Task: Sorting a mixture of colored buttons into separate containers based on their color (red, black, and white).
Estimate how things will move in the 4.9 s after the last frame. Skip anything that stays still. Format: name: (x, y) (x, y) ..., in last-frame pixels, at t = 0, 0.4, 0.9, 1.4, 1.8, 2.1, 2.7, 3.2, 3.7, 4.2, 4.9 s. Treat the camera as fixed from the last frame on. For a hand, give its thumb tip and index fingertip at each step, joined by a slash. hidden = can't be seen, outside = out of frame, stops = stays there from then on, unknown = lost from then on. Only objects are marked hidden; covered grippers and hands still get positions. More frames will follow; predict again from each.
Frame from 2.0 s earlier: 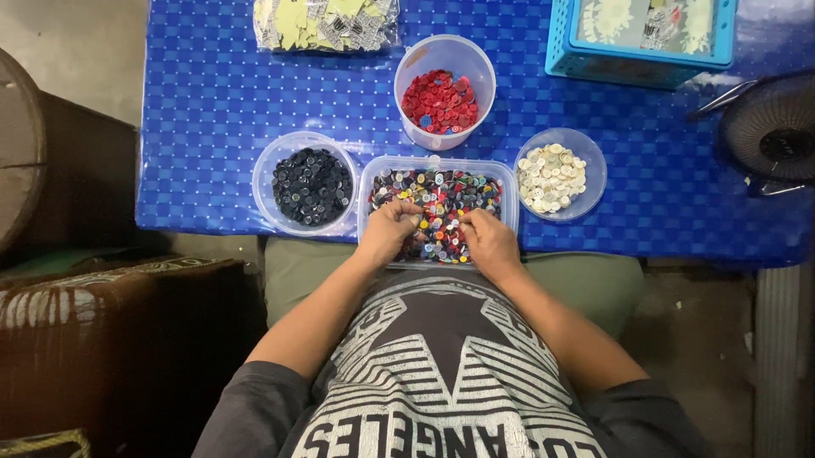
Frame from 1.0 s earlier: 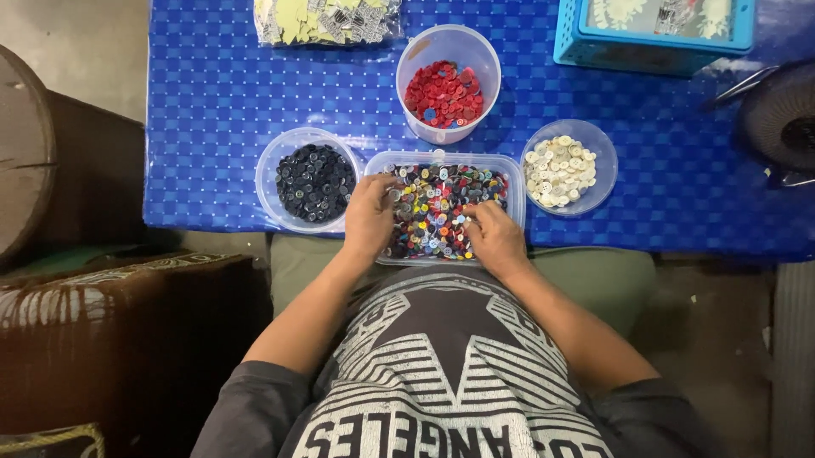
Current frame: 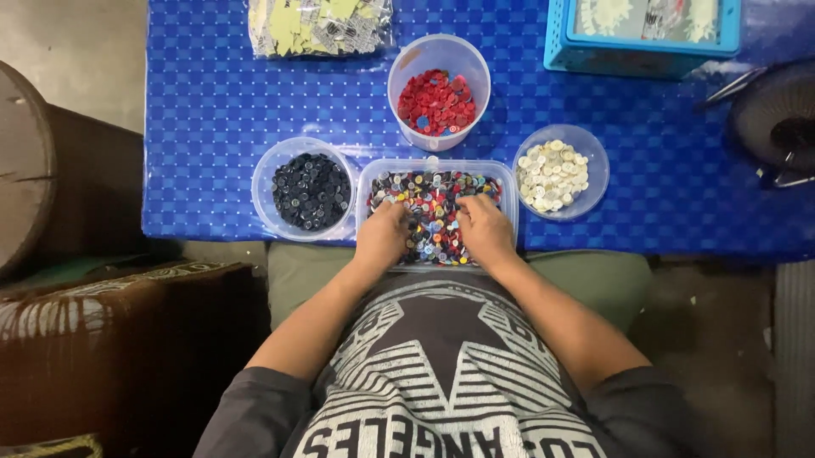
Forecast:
black button: hidden hidden hidden (432, 198) (409, 200) (408, 200) hidden hidden hidden hidden hidden
black button: hidden hidden hidden hidden hidden hidden hidden hidden (419, 209) (406, 208) (330, 191)
left hand: (405, 228)/(404, 218) (411, 226)/(411, 218) (450, 207)/(447, 207) (430, 196)/(428, 198) (413, 202)/(402, 198) (409, 204)/(406, 198) (422, 207)/(426, 195) (428, 213)/(425, 215) (422, 213)/(417, 203) (405, 218)/(404, 203) (335, 197)/(327, 189)
right hand: (459, 215)/(458, 205) (455, 210)/(460, 208) (473, 216)/(477, 215) (474, 218)/(476, 219) (476, 217)/(478, 217) (479, 208)/(479, 209) (473, 211)/(477, 212) (474, 211)/(476, 214) (475, 213)/(477, 216) (472, 217)/(476, 212) (466, 210)/(471, 207)

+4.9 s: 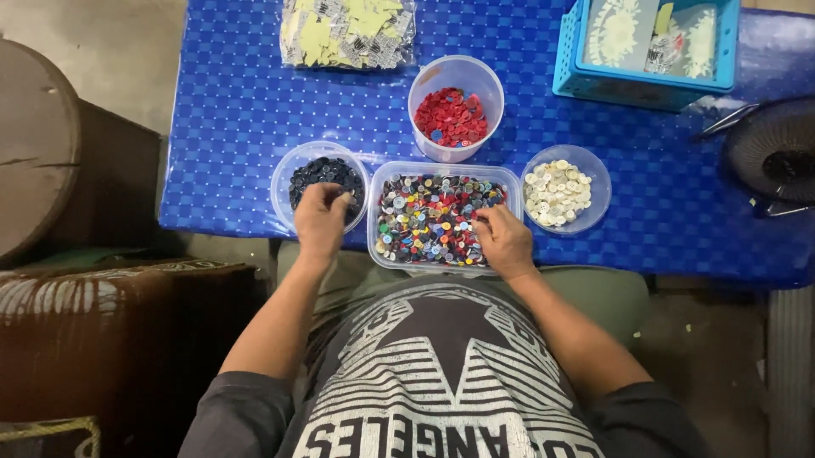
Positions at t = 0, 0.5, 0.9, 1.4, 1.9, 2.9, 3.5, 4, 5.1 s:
black button: hidden hidden hidden hidden hidden hidden (438, 226) (421, 219) (394, 196)
black button: hidden hidden hidden hidden hidden hidden hidden (479, 218) (497, 215)
left hand: (350, 198)/(343, 190) (380, 241)/(379, 235) (421, 230)/(420, 217) (419, 223)/(414, 220) (409, 223)/(416, 212) (424, 220)/(425, 227) (436, 232)/(438, 229) (422, 229)/(423, 224) (390, 202)/(388, 196)
right hand: (473, 219)/(478, 217) (383, 198)/(380, 177) (477, 217)/(473, 210) (472, 231)/(470, 220) (471, 233)/(471, 221) (470, 233)/(471, 223) (450, 233)/(446, 221) (481, 219)/(482, 219) (500, 220)/(499, 217)

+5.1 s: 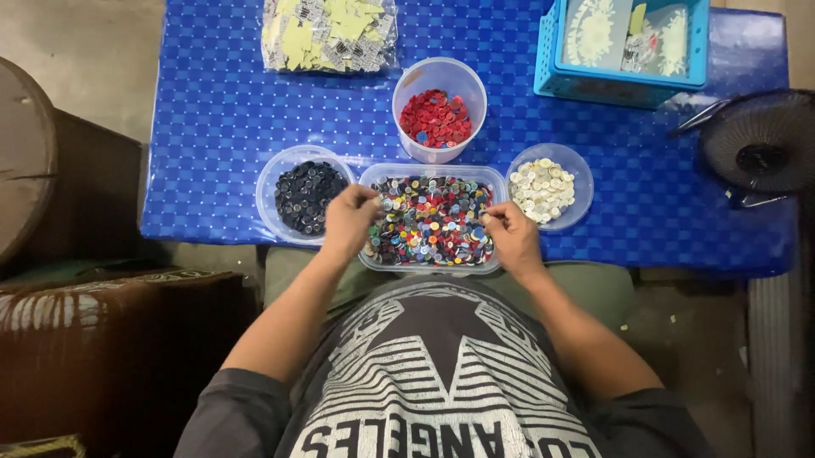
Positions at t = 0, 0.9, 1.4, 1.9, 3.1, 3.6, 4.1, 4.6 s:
left hand: (377, 203)/(375, 197) (396, 243)/(389, 245) (402, 225)/(401, 222) (391, 203)/(386, 205) (409, 236)/(403, 235) (407, 230)/(404, 226) (414, 236)/(411, 230) (439, 228)/(443, 200)
right hand: (487, 217)/(486, 214) (394, 197)/(380, 173) (463, 230)/(459, 220) stops

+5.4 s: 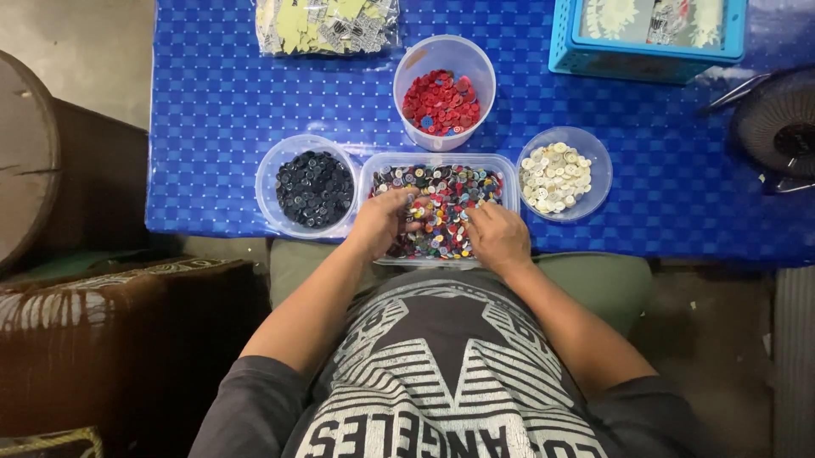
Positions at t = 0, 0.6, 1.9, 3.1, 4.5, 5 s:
left hand: (408, 196)/(419, 189) (416, 230)/(416, 215) (394, 208)/(402, 201) (395, 209)/(399, 207) (336, 196)/(329, 194) (397, 223)/(392, 225)
right hand: (466, 224)/(467, 216) (464, 224)/(466, 215) (465, 224)/(466, 215) (423, 226)/(427, 225) (460, 223)/(460, 219) (421, 235)/(431, 233)

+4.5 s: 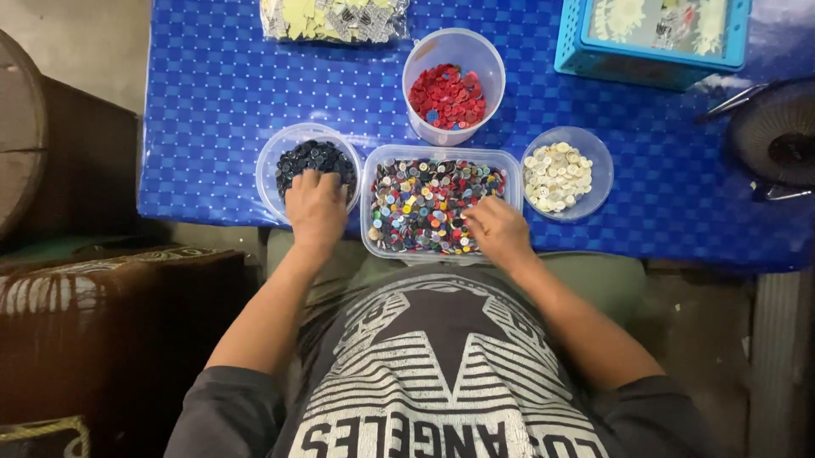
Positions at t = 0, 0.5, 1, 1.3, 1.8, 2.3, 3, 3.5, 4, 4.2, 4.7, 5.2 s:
red button: hidden hidden hidden hidden (418, 211) (413, 216) (445, 144) hidden hidden hidden hidden hidden
left hand: (340, 189)/(334, 186) (402, 219)/(397, 221) (416, 228)/(410, 228) (420, 220)/(419, 222) (417, 216)/(412, 219) (409, 213)/(406, 209) (444, 154)/(448, 144) (408, 207)/(407, 209) (410, 221)/(406, 223) (409, 225)/(405, 222) (411, 220)/(409, 218) (412, 212)/(412, 208)
right hand: (464, 220)/(465, 217) (425, 231)/(435, 230) (475, 213)/(480, 211) (473, 215)/(482, 214) (484, 207)/(487, 210) (482, 208)/(487, 212) (477, 210)/(483, 212) (476, 211)/(483, 212) (386, 197)/(378, 189) (426, 186)/(420, 175) (469, 213)/(466, 207) (452, 210)/(460, 210)

